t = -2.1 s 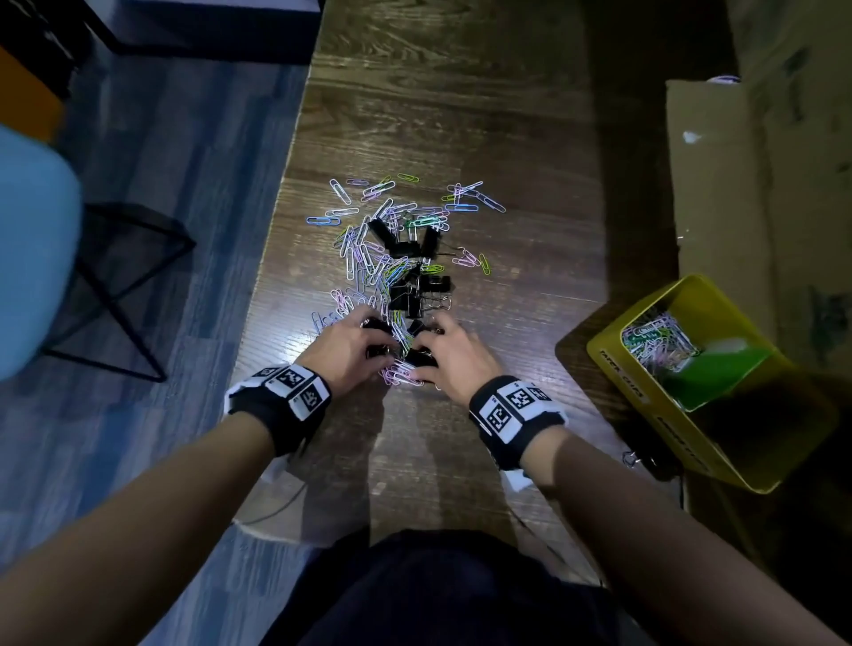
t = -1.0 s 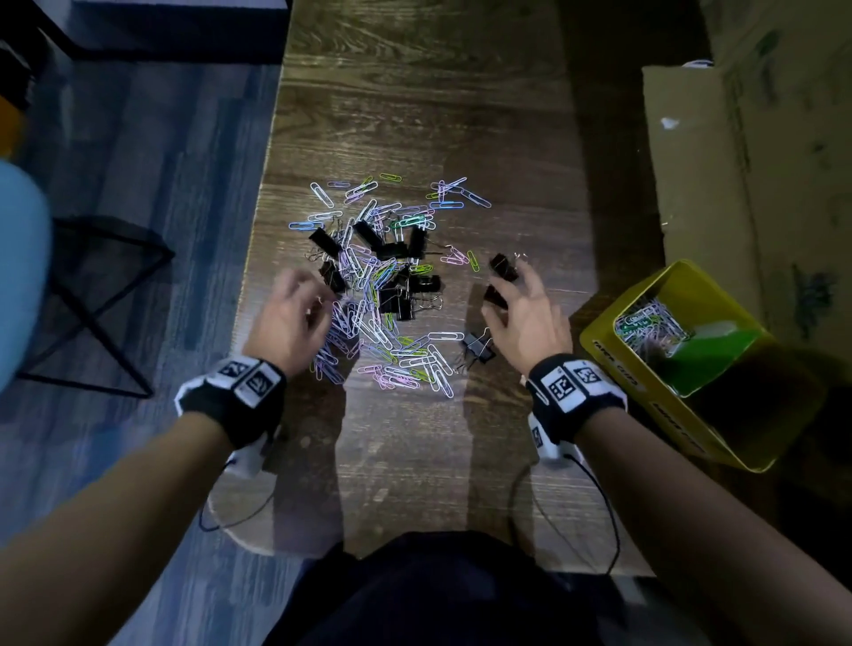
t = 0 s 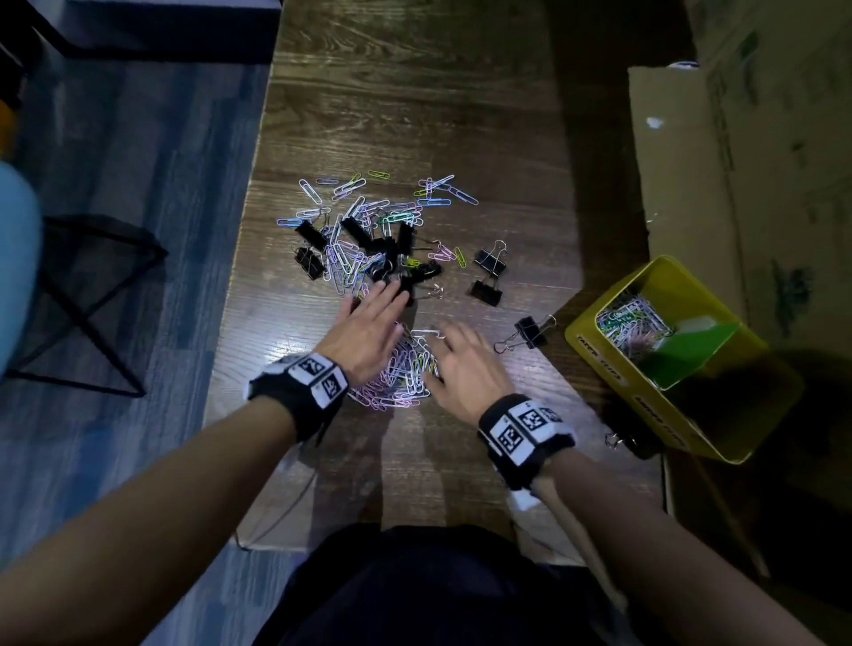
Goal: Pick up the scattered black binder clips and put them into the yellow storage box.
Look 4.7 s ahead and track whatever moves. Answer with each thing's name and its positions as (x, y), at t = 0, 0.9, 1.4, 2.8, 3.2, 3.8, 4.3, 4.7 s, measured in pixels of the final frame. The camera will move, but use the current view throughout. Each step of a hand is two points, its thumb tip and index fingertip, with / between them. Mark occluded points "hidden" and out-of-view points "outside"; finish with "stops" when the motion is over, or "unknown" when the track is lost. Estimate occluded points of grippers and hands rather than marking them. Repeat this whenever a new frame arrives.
bunch of colored paper clips: (398, 374) (415, 374) (414, 398) (698, 327) (690, 326) hidden hidden hidden
bunch of colored paper clips: hidden hidden hidden (450, 409) (450, 409) (451, 408) (435, 397) (432, 387)
left hand: (401, 326)/(404, 289) (416, 387)/(394, 347) (401, 430)/(415, 345) (636, 308)/(647, 295) (658, 311)/(667, 304) (407, 402)/(450, 374) (403, 423)/(413, 365) (420, 408)/(431, 329)
right hand: (424, 371)/(429, 336) (412, 432)/(422, 345) (422, 420)/(425, 355) (679, 341)/(697, 323) (647, 322)/(659, 301) (478, 435)/(487, 376) (431, 428)/(460, 338) (428, 414)/(445, 335)

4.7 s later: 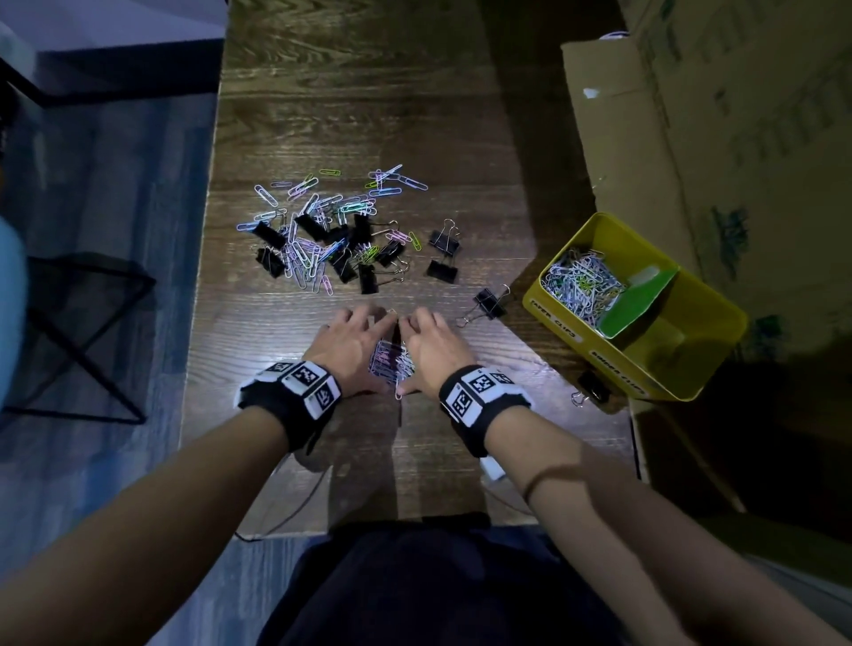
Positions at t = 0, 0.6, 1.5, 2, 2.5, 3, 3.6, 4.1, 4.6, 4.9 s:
bunch of colored paper clips: (393, 364) (392, 367) (508, 268) (604, 260) hidden hidden hidden hidden hidden hidden
small bunch of colored paper clips: hidden hidden (407, 367) (407, 367) (407, 367) (384, 363) (385, 359) (400, 356) (420, 337) (580, 250)
left hand: (388, 388)/(392, 311) (387, 379)/(389, 358) (473, 285)/(474, 270) (601, 266)/(591, 261) (433, 299)/(440, 298) (370, 388)/(380, 366) (372, 375)/(374, 370) (381, 368)/(380, 354) (403, 344)/(383, 346) (546, 258)/(533, 269)
right hand: (395, 392)/(406, 315) (407, 377)/(403, 363) (516, 297)/(534, 265) (594, 264)/(604, 254) (501, 287)/(492, 267) (402, 368)/(397, 348) (411, 366)/(405, 366) (421, 362)/(419, 364) (420, 349)/(422, 353) (574, 259)/(571, 255)

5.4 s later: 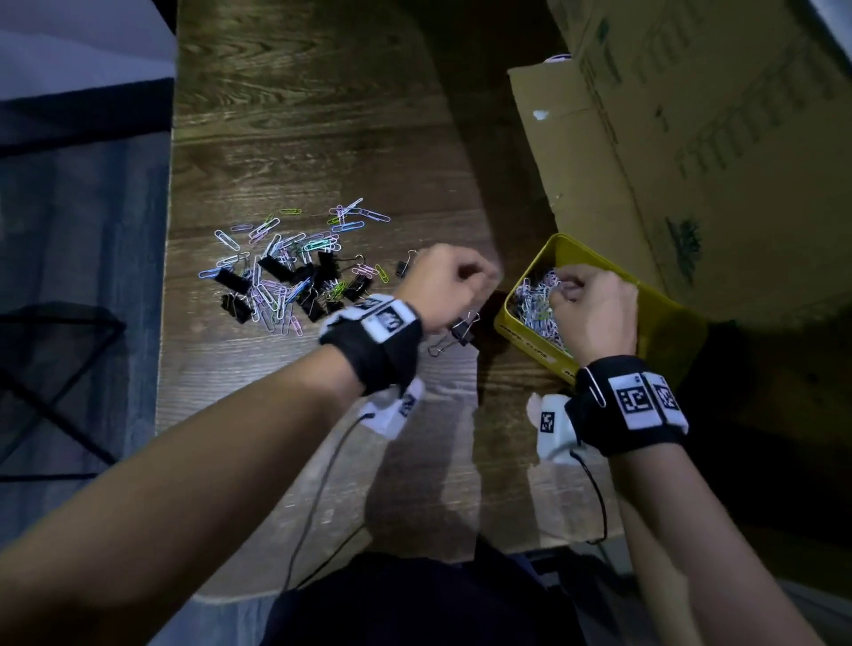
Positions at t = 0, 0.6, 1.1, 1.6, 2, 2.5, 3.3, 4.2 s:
black binder clip: (232, 281) (232, 281) (232, 281) (232, 281) (232, 281) (235, 297) (195, 203) (207, 182)
black binder clip: (236, 308) (236, 308) (236, 308) (236, 308) (236, 308) (230, 305) (218, 207) (242, 217)
black binder clip: (276, 269) (279, 272) (277, 271) (252, 198) (245, 198) stops
black binder clip: (302, 273) (302, 273) (297, 275) (272, 200) (280, 209) stops
black binder clip: (326, 265) (326, 265) (326, 265) (326, 265) (326, 265) (326, 265) (366, 215) (429, 214)
black binder clip: (355, 286) (355, 286) (355, 286) (355, 286) (355, 286) (355, 286) (355, 286) (385, 301)
black binder clip: (311, 305) (315, 306) (318, 307) (326, 309) (371, 217) (414, 218) hidden (451, 201)
black binder clip: hidden hidden hidden (334, 295) (386, 200) (426, 207) hidden (450, 177)
bunch of colored paper clips: (282, 276) (282, 276) (282, 276) (282, 276) (282, 276) (282, 276) (282, 276) (299, 267)
left hand: (482, 280)/(496, 279) (285, 287)/(294, 253) (294, 295)/(290, 273) (270, 215)/(257, 200) (249, 252)/(234, 238) (247, 308)/(246, 287) (219, 212)/(205, 194) (264, 259)/(260, 234)
right hand: (555, 289)/(557, 269) (314, 304)/(309, 272) (315, 291)/(311, 291) (330, 292)/(311, 295) (384, 192)/(363, 186) (411, 204)/(409, 200) (359, 221)/(352, 201) (390, 315)/(388, 318)

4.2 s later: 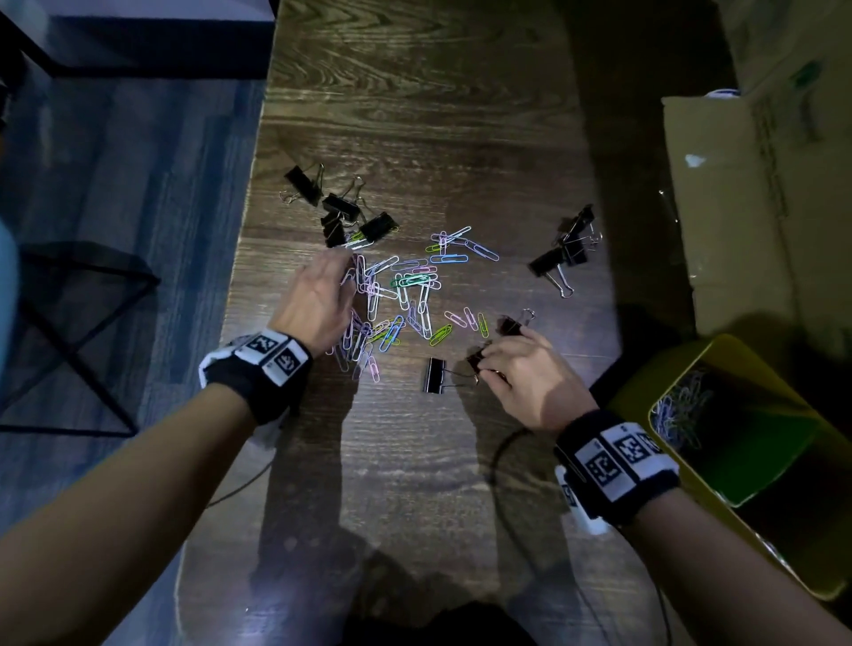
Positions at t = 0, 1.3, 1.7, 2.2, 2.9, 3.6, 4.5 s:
black binder clip: (333, 229) (324, 179) stops
black binder clip: (341, 206) (342, 157) stops
black binder clip: (378, 226) (392, 186) stops
black binder clip: (481, 360) (509, 358) stops
black binder clip: (435, 376) (435, 376) (435, 378) (507, 416) (515, 416) (523, 415) (523, 415)
bunch of colored paper clips: (389, 301) (380, 313) (401, 316) (363, 313) (415, 366) (436, 430) (432, 462)
left hand: (348, 282)/(347, 250) (378, 196)/(384, 158) (396, 327)/(389, 281) (448, 367)/(473, 333) (420, 363)/(413, 317) (412, 400)/(417, 357) (385, 392)/(364, 353)
right hand: (486, 380)/(481, 380) (420, 346)/(427, 290) (414, 402)/(431, 357) (504, 425)/(505, 412) (409, 393)/(425, 309) (432, 470)/(462, 386) (425, 452)/(456, 367)

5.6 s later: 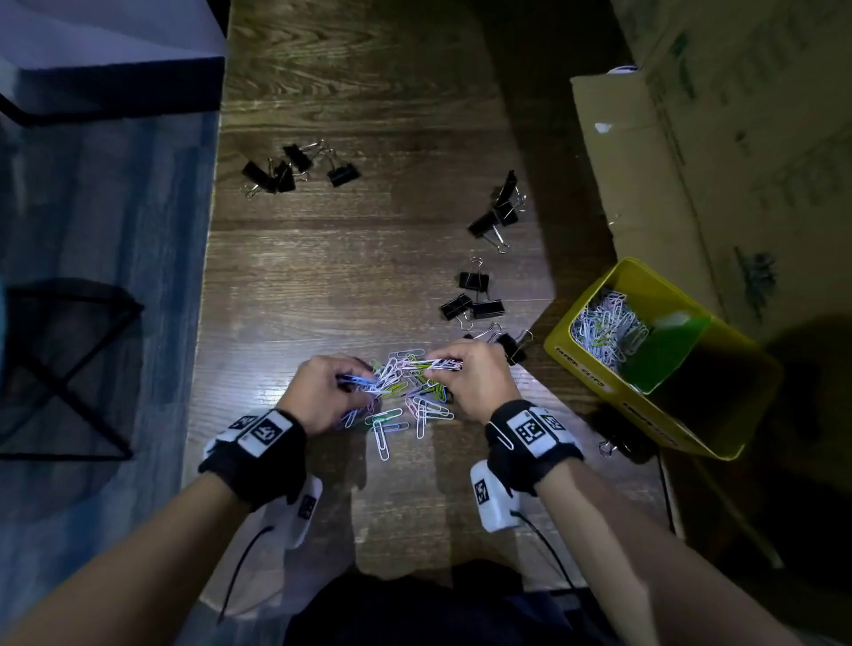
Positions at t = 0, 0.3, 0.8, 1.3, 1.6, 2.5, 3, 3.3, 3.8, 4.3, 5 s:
bunch of colored paper clips: (399, 378) (417, 359) (650, 306) (637, 302) hidden hidden hidden hidden hidden hidden hidden
bunch of colored paper clips: hidden (406, 414) (406, 414) (406, 414) (406, 414) (418, 423) (419, 407) (419, 409) (417, 405) (457, 368) (629, 307)
left hand: (372, 403)/(377, 385) (362, 381)/(369, 363) (623, 324)/(628, 304) (627, 313)/(633, 294) (447, 321)/(458, 322) (403, 431)/(407, 383) (400, 424)/(412, 388) (411, 417)/(414, 393) (400, 415)/(404, 404) (417, 376)/(423, 368) (629, 314)/(625, 298)
right hand: (422, 371)/(423, 358) (461, 346)/(469, 331) (667, 301)/(696, 305) (624, 296)/(658, 284) (575, 307)/(579, 282) (419, 455)/(417, 369) (433, 438)/(426, 394) (430, 416)/(428, 405) (432, 412)/(441, 412) (497, 388)/(500, 388) (636, 311)/(624, 309)

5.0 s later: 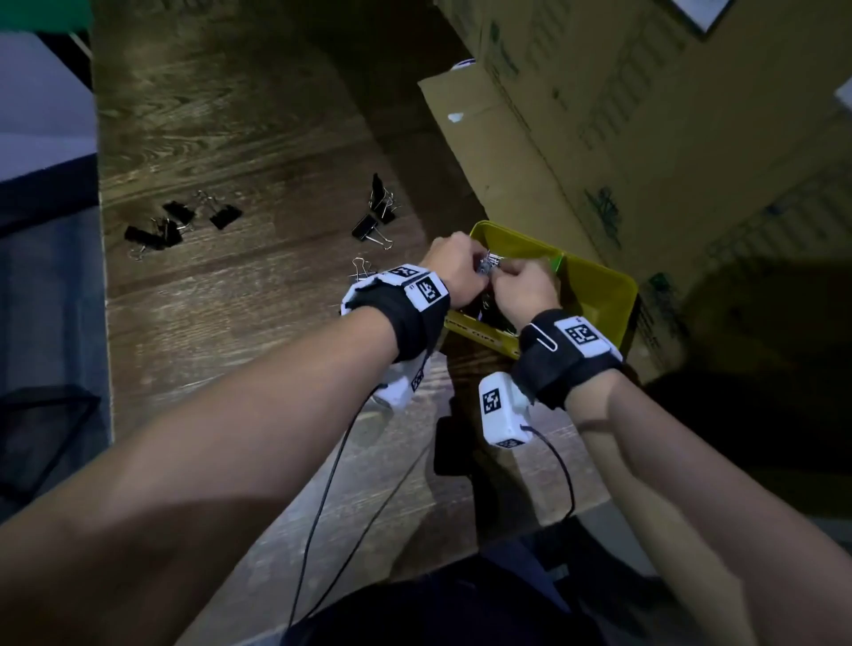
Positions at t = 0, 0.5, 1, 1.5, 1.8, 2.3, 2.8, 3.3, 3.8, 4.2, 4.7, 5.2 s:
small bunch of colored paper clips: (329, 402) (329, 402) (338, 409) (344, 406) (345, 403) (346, 407) (343, 407) (330, 411) (357, 352) (492, 268) hidden hidden
left hand: (488, 269)/(487, 257) (321, 339)/(338, 325) (340, 425)/(329, 393) (328, 415)/(339, 395) (332, 420)/(342, 406) (334, 420)/(338, 412) (331, 421)/(344, 409) (336, 423)/(331, 419) (364, 362)/(355, 354) (488, 272)/(483, 269) (404, 276)/(410, 259) (388, 324)/(396, 304)
right hand: (496, 265)/(492, 268) (401, 291)/(399, 259) (350, 420)/(338, 376) (383, 407)/(365, 398) (372, 405)/(365, 403) (370, 431)/(370, 413) (374, 425)/(361, 417) (362, 422)/(355, 410) (415, 345)/(422, 355) (490, 264)/(500, 271) (484, 361)/(473, 344) (409, 384)/(414, 329)

